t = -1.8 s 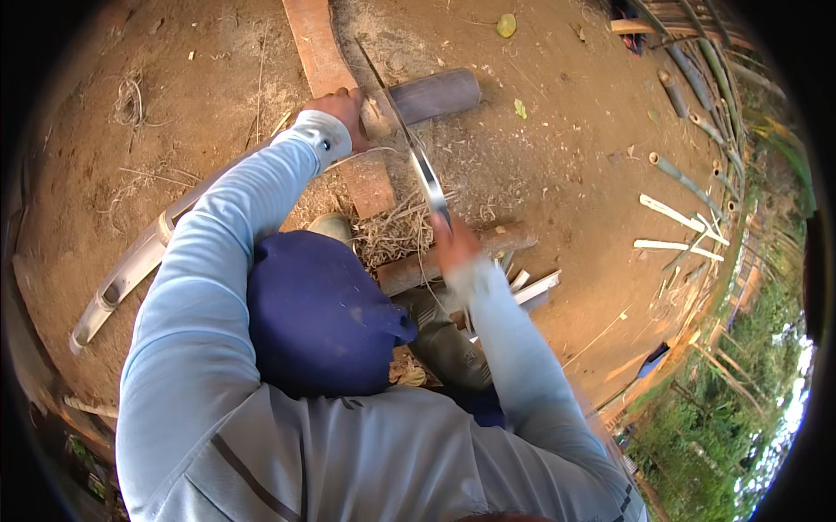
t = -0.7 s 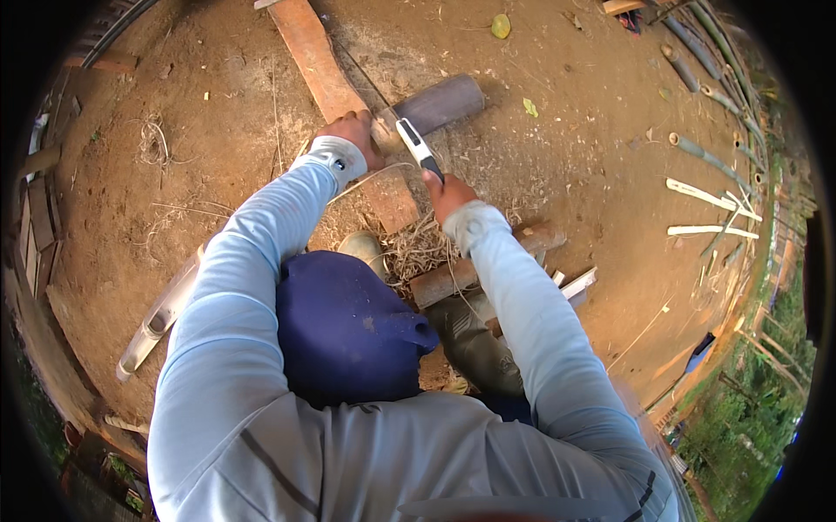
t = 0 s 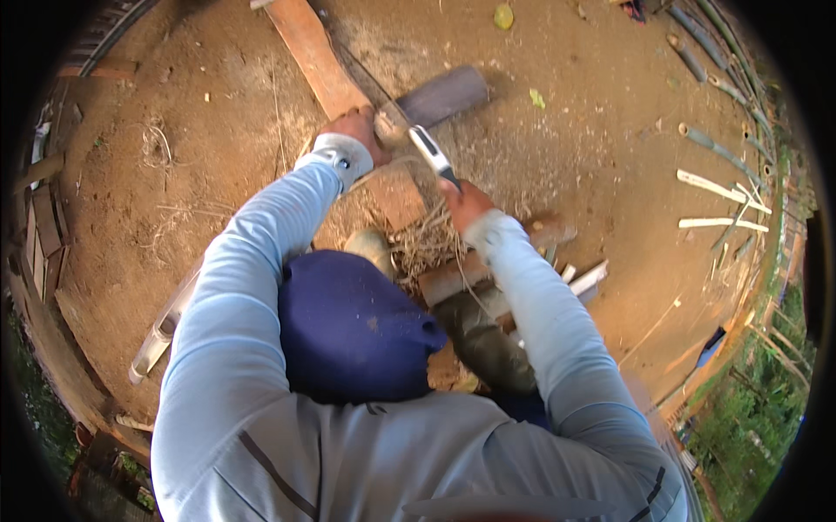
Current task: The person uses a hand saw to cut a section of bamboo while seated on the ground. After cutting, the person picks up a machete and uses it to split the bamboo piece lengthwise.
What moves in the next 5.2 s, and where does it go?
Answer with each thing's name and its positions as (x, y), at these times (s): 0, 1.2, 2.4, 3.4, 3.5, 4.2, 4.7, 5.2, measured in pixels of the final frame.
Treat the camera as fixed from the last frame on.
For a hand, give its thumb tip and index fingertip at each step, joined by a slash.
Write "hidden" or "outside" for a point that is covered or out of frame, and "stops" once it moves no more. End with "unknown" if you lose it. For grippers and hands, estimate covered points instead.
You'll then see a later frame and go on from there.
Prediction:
hand saw with black and white handle: (418, 136) (412, 127) (417, 134) (455, 181) (423, 133) (444, 166) (418, 129) (462, 198)
right hand: (444, 184)/(454, 199) (440, 181)/(455, 198) (446, 193)/(458, 206) (475, 234)/(484, 244) (448, 180)/(461, 197) (467, 217)/(472, 222) (443, 182)/(459, 197) (483, 254)/(491, 255)

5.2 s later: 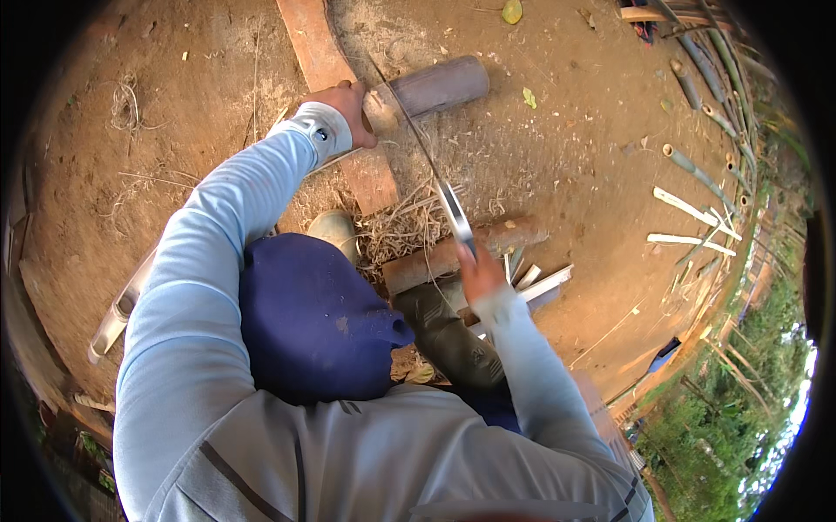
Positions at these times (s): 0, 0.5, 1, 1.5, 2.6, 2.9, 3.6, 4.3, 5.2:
hand saw with black and white handle: (445, 192) (460, 202) (417, 127) (424, 148) (415, 120) (458, 199) (450, 203) (420, 125) (403, 98)
long brown bamboo pole: (144, 270) (135, 282) (136, 286) (137, 278) (145, 264) (154, 256) (187, 235) (186, 214) (153, 247)
left hand: (371, 145)/(356, 94) (372, 138)/(358, 90) (374, 140)/(359, 90) (370, 139)/(357, 89) (373, 138)/(362, 88) (372, 139)/(360, 88) (370, 153)/(355, 114) (356, 131)/(345, 91) (360, 135)/(348, 89)
right hand: (460, 252)/(466, 254) (470, 255)/(474, 252) (432, 178)/(443, 197) (439, 205)/(446, 216) (428, 167)/(441, 189) (472, 254)/(477, 265) (463, 256)/(466, 262) (448, 175)/(449, 193) (430, 153)/(436, 175)

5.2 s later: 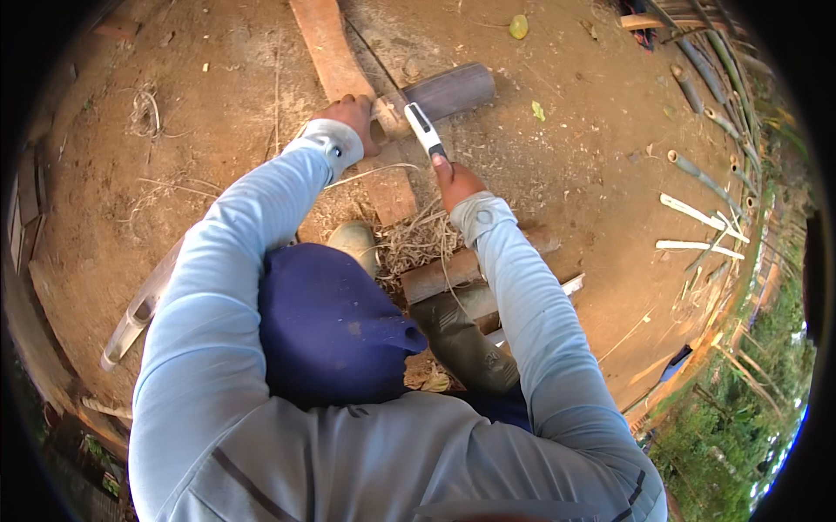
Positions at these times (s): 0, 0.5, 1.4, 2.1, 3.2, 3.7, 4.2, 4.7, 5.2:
hand saw with black and white handle: (414, 112) (440, 164) (466, 206) (422, 139) (438, 140) (432, 143) (432, 134) (446, 151) (448, 172)
long brown bamboo pole: (172, 256) (223, 208) (242, 191) (179, 262) (282, 169) (418, 123) (269, 162) (258, 170) (280, 172)
left hand: (374, 148)/(361, 104) (372, 151)/(360, 110) (371, 146)/(356, 103) (379, 170)/(367, 126) (238, 175)/(241, 161) (383, 163)/(388, 110) (385, 152)/(381, 106) (382, 151)/(379, 100) (387, 157)/(386, 115)
right hand: (443, 164)/(448, 186) (464, 217)/(468, 230) (486, 253)/(484, 256) (441, 185)/(446, 203) (447, 188)/(447, 200) (436, 228)/(452, 222) (443, 242)/(456, 224) (461, 272)/(472, 253) (461, 287)/(474, 266)

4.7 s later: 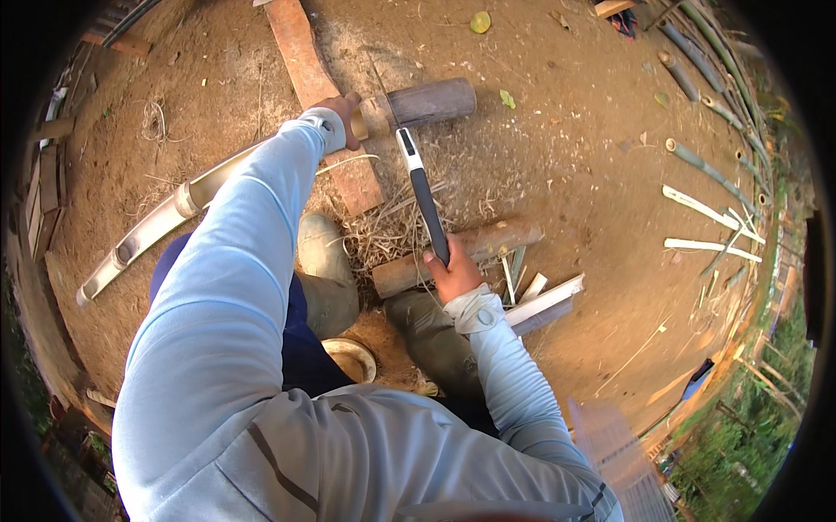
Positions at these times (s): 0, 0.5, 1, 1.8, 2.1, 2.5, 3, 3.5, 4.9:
hand saw with black and white handle: (405, 138) (409, 158) (414, 168) (426, 188) (433, 208) (429, 211) (418, 193) (424, 201) (410, 179)
long brown bamboo pole: (242, 166) (260, 168) (253, 167) (235, 170) (229, 172) (226, 173) (248, 168) (250, 166) (257, 170)
left hand: (351, 147)/(351, 102) (358, 152)/(355, 114) (367, 153)/(354, 119) (365, 149)/(357, 111) (365, 153)/(358, 109) (362, 151)/(356, 108) (365, 148)/(356, 114) (368, 152)/(353, 116) (370, 156)/(357, 118)
right hand: (426, 257)/(440, 240) (428, 274)/(445, 255) (406, 192)/(422, 185) (428, 225)/(441, 187) (434, 243)/(445, 198) (435, 249)/(440, 204) (427, 219)/(428, 182) (423, 219)/(423, 184) (426, 207)/(422, 172)

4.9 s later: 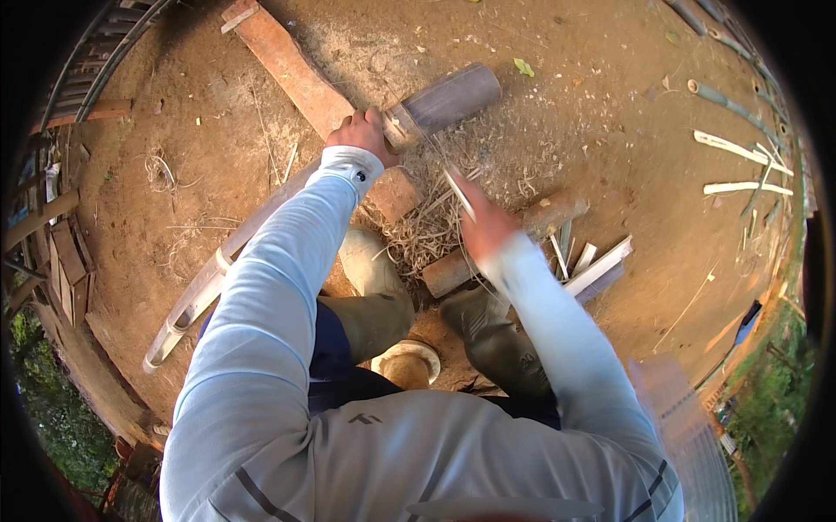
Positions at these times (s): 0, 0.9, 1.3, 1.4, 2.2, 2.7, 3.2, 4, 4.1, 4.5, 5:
hand saw with black and white handle: (449, 179) (470, 193) (468, 189) (426, 132) (451, 162) (446, 150) (468, 184) (449, 156) (445, 158) (450, 173) (488, 213)
long brown bamboo pole: (285, 196) (294, 196) (299, 196) (297, 198) (300, 209) (292, 207) (300, 209) (309, 205) stops
left hand: (400, 156)/(377, 119) (399, 158)/(377, 126) (400, 154)/(379, 124) (402, 156)/(379, 123) (405, 165)/(385, 132) (403, 164)/(375, 128) (393, 161)/(378, 139) stops
right hand: (472, 206)/(461, 169) (482, 217)/(466, 181) (478, 210)/(465, 173) (457, 175)/(441, 139) (461, 196)/(457, 158) (458, 184)/(452, 142) (477, 215)/(473, 178) (473, 201)/(466, 162) (472, 211)/(465, 169) (484, 216)/(471, 178) (496, 239)/(490, 201)

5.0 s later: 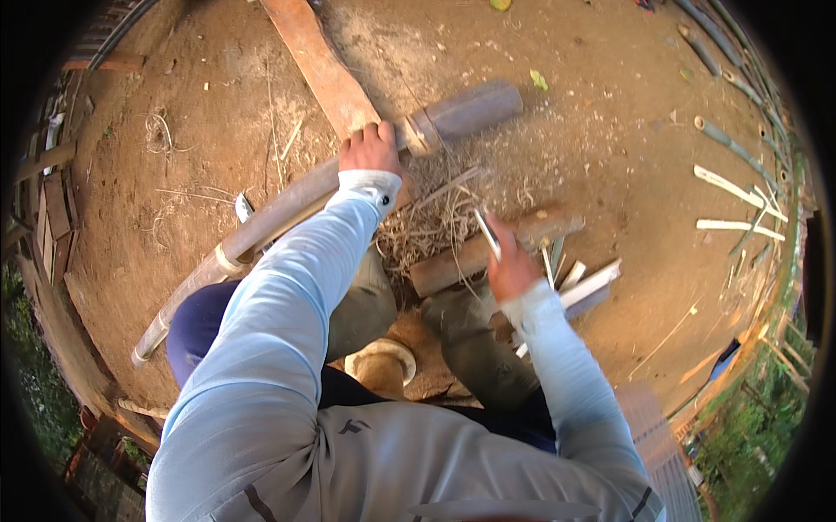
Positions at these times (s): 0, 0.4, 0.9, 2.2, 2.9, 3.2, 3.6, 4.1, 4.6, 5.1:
hand saw with black and white handle: (479, 217) (465, 196) (515, 213) (466, 245) stops
long brown bamboo pole: (300, 196) (297, 198) (292, 200) (281, 238) (289, 249) (287, 247) (332, 220) (339, 217) (290, 251) (287, 249)
left hand: (400, 159)/(379, 130) (399, 160)/(382, 131) (400, 161)/(382, 126) (342, 234)/(325, 188) (340, 225)/(341, 193) (336, 227)/(336, 193) (332, 245)/(326, 198) (330, 247)/(325, 200) (334, 235)/(331, 200) (339, 228)/(338, 194)
right hand: (486, 243)/(484, 204) (480, 229)/(479, 188) (517, 235)/(538, 198) (525, 116)/(541, 115) (534, 135)/(537, 136) (536, 140)/(539, 140) (501, 151)/(516, 126) (460, 148)/(463, 139) (463, 138)/(471, 130) (480, 132)/(486, 132)

